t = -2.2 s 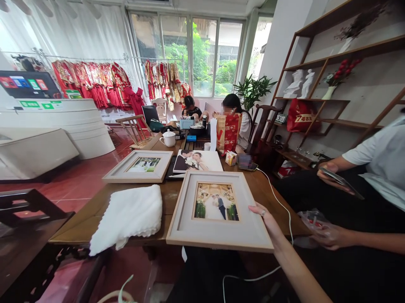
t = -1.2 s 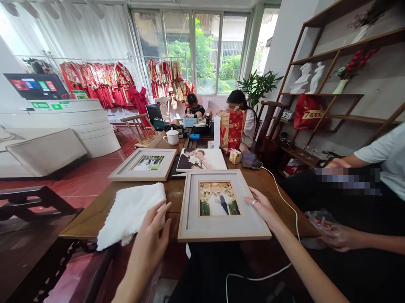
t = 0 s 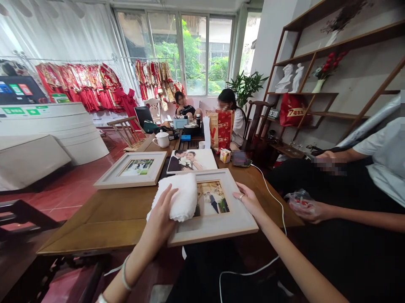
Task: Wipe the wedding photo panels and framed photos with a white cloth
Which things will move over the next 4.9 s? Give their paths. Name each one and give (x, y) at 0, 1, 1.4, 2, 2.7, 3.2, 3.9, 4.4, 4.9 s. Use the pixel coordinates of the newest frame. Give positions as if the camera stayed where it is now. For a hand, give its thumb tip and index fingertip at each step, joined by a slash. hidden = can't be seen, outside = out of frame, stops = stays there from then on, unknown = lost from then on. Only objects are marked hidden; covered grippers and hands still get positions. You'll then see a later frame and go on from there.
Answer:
white cloth: (176, 196) (177, 211) (180, 205) (202, 190) (204, 188) (215, 182) (175, 204) (213, 220) (197, 233)
left hand: (171, 214)/(179, 192) (167, 234)/(193, 208) (176, 226)/(191, 195) (202, 207)/(217, 188) (210, 200)/(217, 180) (218, 192)/(227, 178) (169, 225)/(193, 199) (220, 245)/(233, 214) (204, 244)/(224, 227)
right hand: (233, 193)/(232, 182) (230, 191)/(227, 182) (229, 192)/(227, 183) (230, 190)/(228, 179) (231, 191)/(228, 179) (233, 193)/(226, 186) (230, 195)/(220, 185) stops

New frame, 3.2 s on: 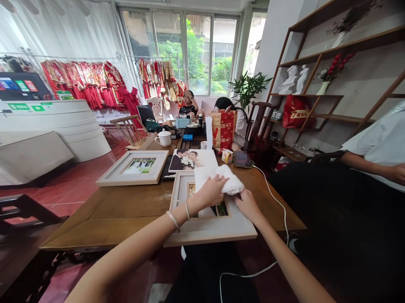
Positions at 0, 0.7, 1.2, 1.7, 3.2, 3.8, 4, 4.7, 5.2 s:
white cloth: (216, 183) (176, 203) (214, 220) (198, 233) (184, 192) (182, 194) (182, 185) (176, 205) (183, 182)
left hand: (220, 193)/(229, 179) (170, 224)/(194, 198) (221, 246)/(234, 215) (205, 244)/(225, 228) (183, 211)/(201, 188) (178, 215)/(196, 188) (181, 201)/(195, 180) (172, 228)/(193, 197) (185, 196)/(199, 178)
right hand: (234, 194)/(227, 187) (231, 196)/(221, 185) (231, 194)/(222, 186) (231, 193)/(221, 185) (232, 194)/(220, 185) (232, 196)/(219, 187) (231, 197)/(218, 187) (229, 200)/(216, 190) (228, 199)/(215, 190)

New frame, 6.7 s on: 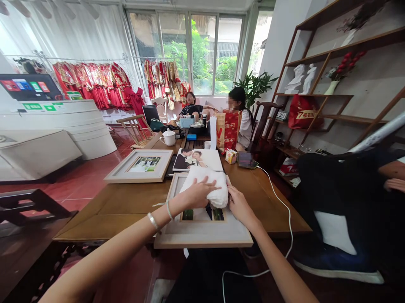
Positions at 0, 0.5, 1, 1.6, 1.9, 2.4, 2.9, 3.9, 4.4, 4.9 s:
white cloth: (206, 186) (165, 232) (176, 184) (165, 229) (171, 197) (163, 221) (167, 218) (164, 242) (174, 196) (177, 197)
left hand: (203, 201)/(222, 190) (159, 268)/(192, 226) (177, 197)/(190, 178) (156, 263)/(187, 219) (168, 218)/(187, 191) (154, 252)/(185, 214) (162, 245)/(187, 208) (151, 290)/(188, 230) (171, 215)/(189, 190) (177, 215)/(194, 192)

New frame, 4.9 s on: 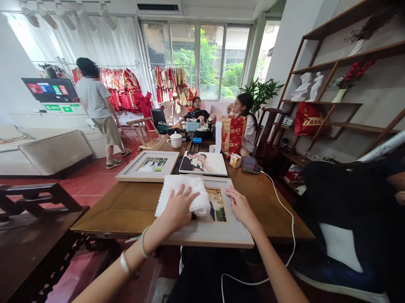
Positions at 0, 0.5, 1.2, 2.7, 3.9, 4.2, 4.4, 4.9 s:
white cloth: (183, 196) (183, 204) (208, 199) (173, 229) (190, 223) (188, 192) (192, 188) (195, 227)
left hand: (183, 213)/(199, 193) (183, 226)/(200, 198) (209, 214)/(220, 207) (172, 264)/(198, 228) (191, 245)/(215, 219) (183, 210)/(204, 191) (191, 204)/(209, 189) (200, 250)/(219, 226)

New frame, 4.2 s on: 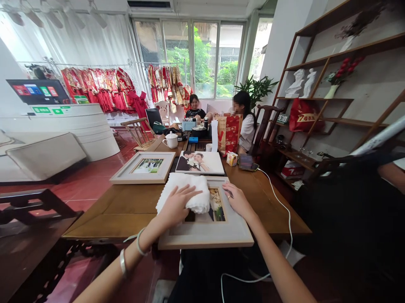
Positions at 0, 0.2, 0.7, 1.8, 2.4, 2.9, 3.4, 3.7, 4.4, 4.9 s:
white cloth: (184, 193) (189, 189) (192, 228) (204, 201) (178, 201) (179, 189) (177, 229) (182, 189) (208, 205) (177, 225)
left hand: (179, 211)/(201, 191) (188, 205)/(206, 189) (198, 251)/(217, 226) (207, 217)/(224, 209) (177, 219)/(200, 202) (175, 205)/(197, 191) (166, 262)/(200, 223) (181, 206)/(197, 187) (208, 223)/(224, 210) (169, 256)/(199, 221)

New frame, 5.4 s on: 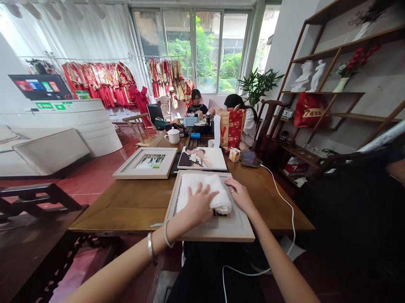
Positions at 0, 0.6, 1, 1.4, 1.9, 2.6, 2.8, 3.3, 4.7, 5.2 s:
white cloth: (203, 194) (200, 236) (189, 189) (187, 178) (183, 216) (188, 181) (194, 176) (202, 222) (206, 214) (182, 201)
left hand: (207, 213)/(219, 193) (198, 270)/(226, 237) (188, 204)/(200, 187) (186, 189)/(201, 176) (178, 240)/(202, 215) (187, 191)/(200, 176) (193, 187)/(205, 171) (208, 239)/(220, 220) (195, 234)/(227, 215) (180, 217)/(197, 198)

